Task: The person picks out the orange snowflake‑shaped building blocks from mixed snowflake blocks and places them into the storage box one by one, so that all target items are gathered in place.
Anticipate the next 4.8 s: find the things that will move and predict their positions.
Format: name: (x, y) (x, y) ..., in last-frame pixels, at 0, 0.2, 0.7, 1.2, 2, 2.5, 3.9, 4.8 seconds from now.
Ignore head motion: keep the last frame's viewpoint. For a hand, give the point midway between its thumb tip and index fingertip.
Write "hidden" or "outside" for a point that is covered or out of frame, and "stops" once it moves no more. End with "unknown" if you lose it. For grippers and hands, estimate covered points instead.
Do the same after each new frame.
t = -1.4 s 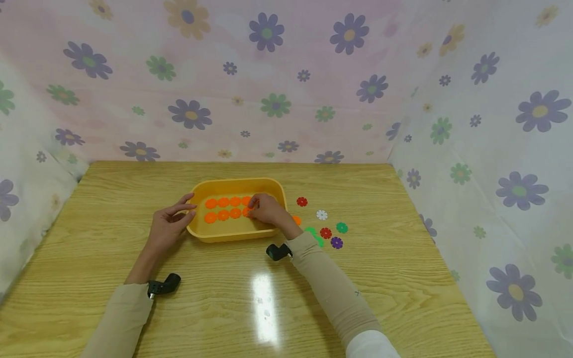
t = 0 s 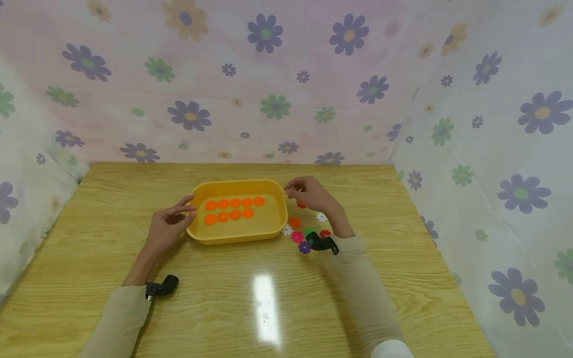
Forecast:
orange snowflake block: (295, 224) (295, 224) (295, 223) (299, 224) (301, 220) (276, 202) (260, 215) (261, 213)
right hand: (291, 191) (301, 209) (299, 225) (300, 227) (304, 220) (279, 202) (263, 210) (265, 209)

